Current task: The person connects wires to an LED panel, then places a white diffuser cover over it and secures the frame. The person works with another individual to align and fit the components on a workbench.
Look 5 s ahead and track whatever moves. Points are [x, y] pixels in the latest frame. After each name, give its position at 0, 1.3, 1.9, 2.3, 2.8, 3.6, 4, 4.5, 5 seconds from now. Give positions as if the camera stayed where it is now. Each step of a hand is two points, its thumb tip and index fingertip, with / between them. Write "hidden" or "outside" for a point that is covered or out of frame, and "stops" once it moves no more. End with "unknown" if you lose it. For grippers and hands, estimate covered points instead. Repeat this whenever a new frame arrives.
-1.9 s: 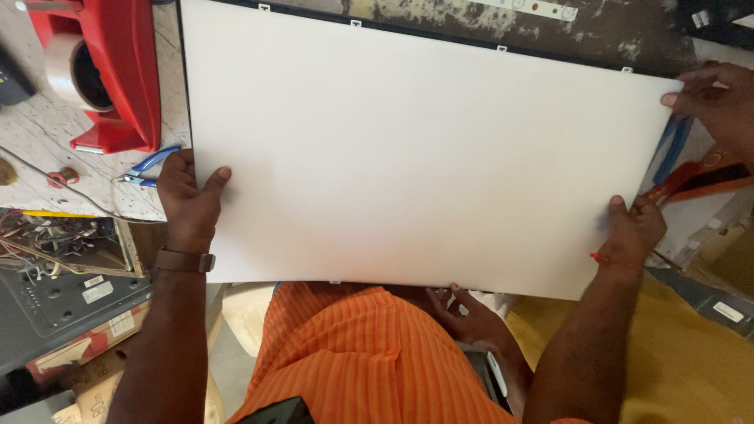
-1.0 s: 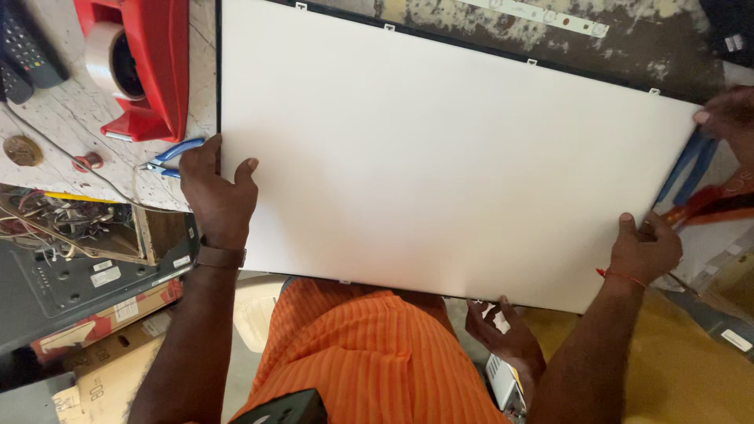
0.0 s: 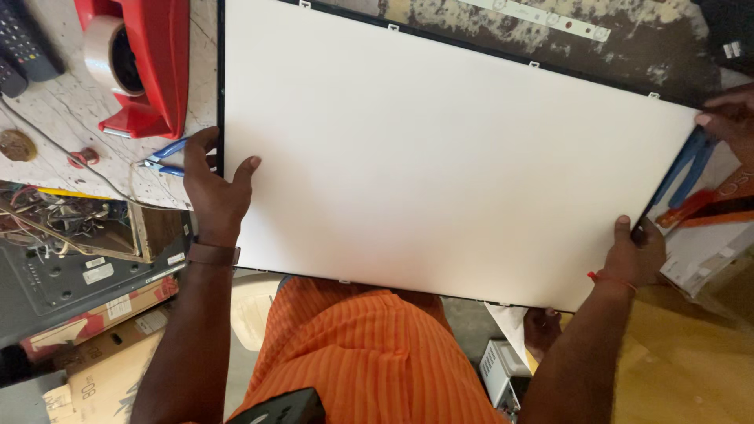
LED panel with white diffuser sheet: [436, 163] [409, 153] [415, 162] [392, 160] [414, 165] [410, 152] [417, 177] [384, 155] [401, 129]
left hand: [254, 159]/[215, 133] [221, 197]/[216, 182] [223, 200]/[217, 184] [210, 227]/[211, 206] [214, 244]/[206, 223] [201, 220]/[200, 198] [221, 248]/[208, 238] [313, 250]/[315, 249] [325, 249]/[326, 247]
right hand: [624, 217]/[637, 215] [590, 108]/[650, 91] [218, 79]/[256, 11] [178, 204]/[188, 133] [208, 300]/[198, 238] [432, 265]/[481, 237] [497, 289]/[547, 284] [490, 271]/[484, 272] [496, 272]/[487, 270]

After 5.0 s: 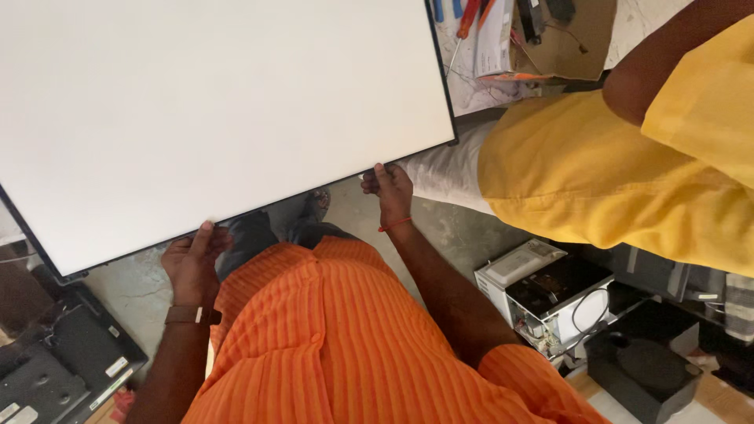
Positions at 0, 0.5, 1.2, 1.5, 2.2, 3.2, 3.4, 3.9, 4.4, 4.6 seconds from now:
LED panel with white diffuser sheet: [218, 94] [220, 82] [212, 132] stops
black plastic bezel frame: hidden hidden [414, 28] [221, 117] [216, 161] [220, 134] [218, 133] [210, 129] stops
left hand: [207, 225]/[210, 226] [211, 217]/[214, 218] [203, 255]/[220, 213] [31, 313]/[67, 259] [55, 280]/[67, 259] [52, 259]/[66, 246] [54, 259]/[67, 247] [52, 258]/[68, 245] [53, 252]/[67, 239] [50, 247]/[65, 236]
right hand: [379, 165]/[376, 171] [386, 165]/[377, 170] [121, 167]/[141, 145] outside/[3, 193] [50, 213]/[54, 208] [41, 208]/[53, 207] [35, 209]/[45, 208] [41, 210]/[47, 206] [39, 203]/[44, 199] [50, 201]/[36, 197]

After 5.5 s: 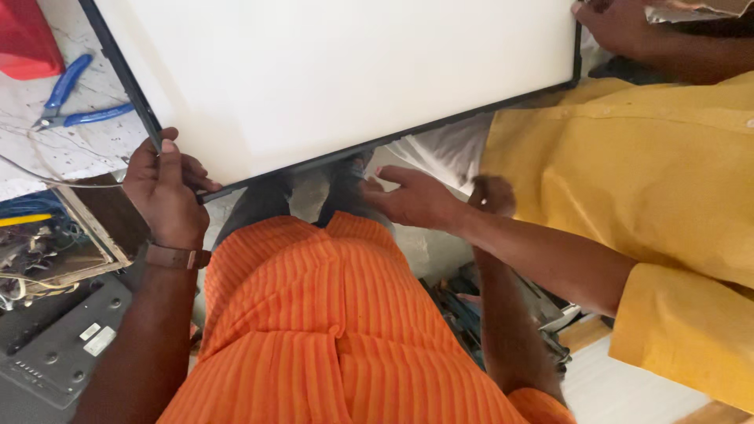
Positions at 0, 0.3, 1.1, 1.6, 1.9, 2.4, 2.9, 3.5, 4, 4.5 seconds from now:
LED panel with white diffuser sheet: [342, 61] [348, 59] [340, 6] outside [318, 2] [332, 16] [338, 18] [312, 8] outside outside
black plastic bezel frame: [342, 61] [347, 60] [312, 12] [254, 22] [227, 41] [244, 54] [258, 47] [239, 25] outside outside
left hand: [166, 141]/[175, 133] [169, 148]/[163, 131] [189, 179]/[182, 166] [216, 163]/[182, 155] [201, 153]/[157, 144] [166, 143]/[159, 135] [178, 137]/[157, 132] [193, 159]/[182, 160] [189, 162]/[177, 168] [181, 157]/[179, 160]
right hand: [385, 165]/[368, 170] [395, 165]/[374, 167] [257, 179]/[234, 159] [238, 162]/[213, 152] [230, 161]/[197, 138] [260, 145]/[236, 132] [254, 146]/[231, 132] [235, 158]/[210, 147] [196, 53]/[175, 31] outside

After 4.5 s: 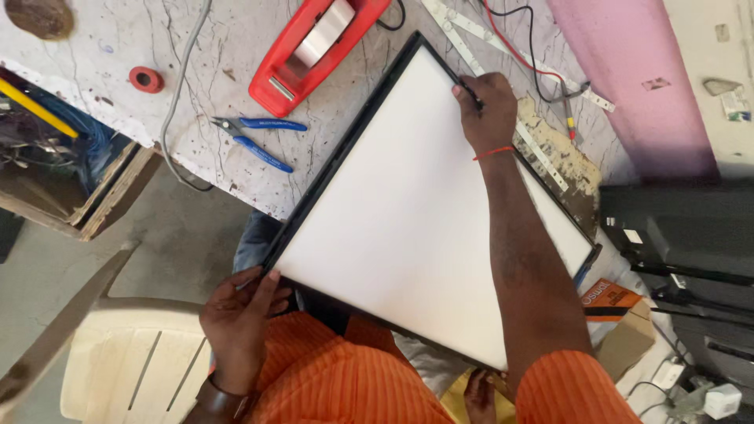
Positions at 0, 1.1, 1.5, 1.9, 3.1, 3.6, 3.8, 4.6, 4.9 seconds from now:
LED panel with white diffuser sheet: [430, 206] [431, 201] [426, 200] [424, 200] [384, 215] [379, 220] [382, 218] [420, 221] [429, 220]
black plastic bezel frame: [430, 206] [431, 201] [426, 200] [424, 200] [384, 215] [379, 220] [382, 218] [420, 221] [429, 220]
left hand: [269, 275]/[260, 267] [279, 277]/[271, 272] [279, 282]/[272, 278] [279, 281]/[268, 275] [308, 220]/[294, 210] [294, 243]/[281, 232] [273, 259]/[270, 248] [305, 245]/[302, 237] [293, 258]/[293, 250]
right hand: [456, 89]/[463, 81] [441, 54]/[440, 49] [441, 59]/[440, 57] [436, 64]/[435, 55] [359, 159]/[359, 133] [358, 161]/[356, 135] [362, 155]/[364, 134] [433, 80]/[431, 84] [461, 107]/[459, 109]

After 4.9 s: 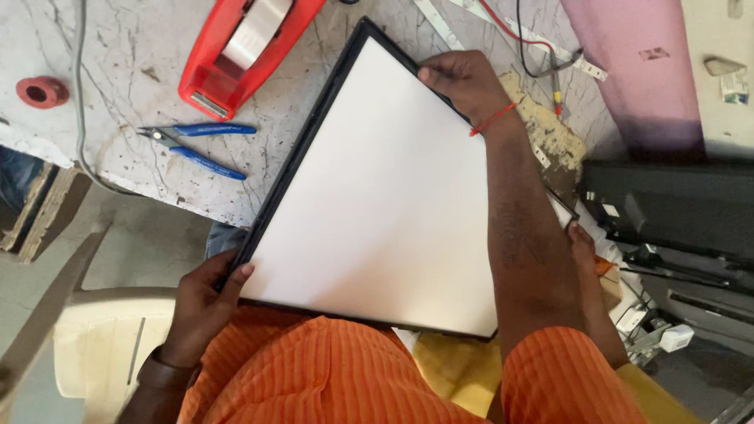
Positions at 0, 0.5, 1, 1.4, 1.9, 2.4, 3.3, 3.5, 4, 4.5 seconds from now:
LED panel with white diffuser sheet: [395, 206] [408, 203] [417, 200] [420, 197] [420, 196] [414, 220] [295, 197] [273, 195] [422, 204] [426, 200]
black plastic bezel frame: [395, 206] [408, 203] [417, 200] [420, 197] [420, 196] [414, 220] [295, 197] [273, 195] [422, 204] [426, 200]
left hand: [249, 266]/[251, 255] [236, 266]/[238, 250] [234, 267]/[235, 250] [232, 271]/[233, 254] [232, 271]/[230, 250] [246, 277]/[243, 251] [226, 263]/[219, 253] [223, 262]/[215, 256] [236, 274]/[228, 267] [210, 260]/[205, 259]
right hand: [419, 70]/[419, 71] [450, 87]/[452, 90] [424, 64]/[430, 67] [456, 98]/[460, 93] [461, 103]/[467, 100] [420, 299]/[417, 315] [364, 289]/[363, 284] [369, 280]/[368, 277] [353, 245]/[353, 244] [346, 192]/[346, 194]

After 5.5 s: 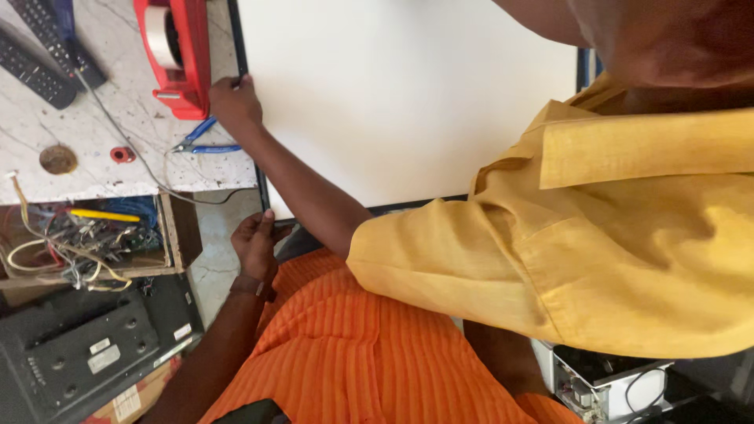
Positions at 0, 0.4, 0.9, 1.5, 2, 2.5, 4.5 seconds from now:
LED panel with white diffuser sheet: [406, 94] [399, 99] [403, 90] [399, 89] [383, 85] [387, 91] [508, 110]
black plastic bezel frame: [406, 94] [399, 99] [403, 90] [399, 89] [383, 85] [387, 91] [508, 110]
left hand: [268, 214]/[272, 218] [267, 213]/[270, 215] [271, 219]/[272, 215] [269, 211]/[272, 211] [257, 202]/[260, 207] [257, 202]/[261, 206] [309, 156]/[321, 160]
right hand: [245, 87]/[245, 86] [250, 107]/[245, 107] [254, 149]/[250, 148] [323, 195]/[322, 209] [378, 208]/[370, 206] [397, 202]/[390, 201] [540, 273]/[541, 267]

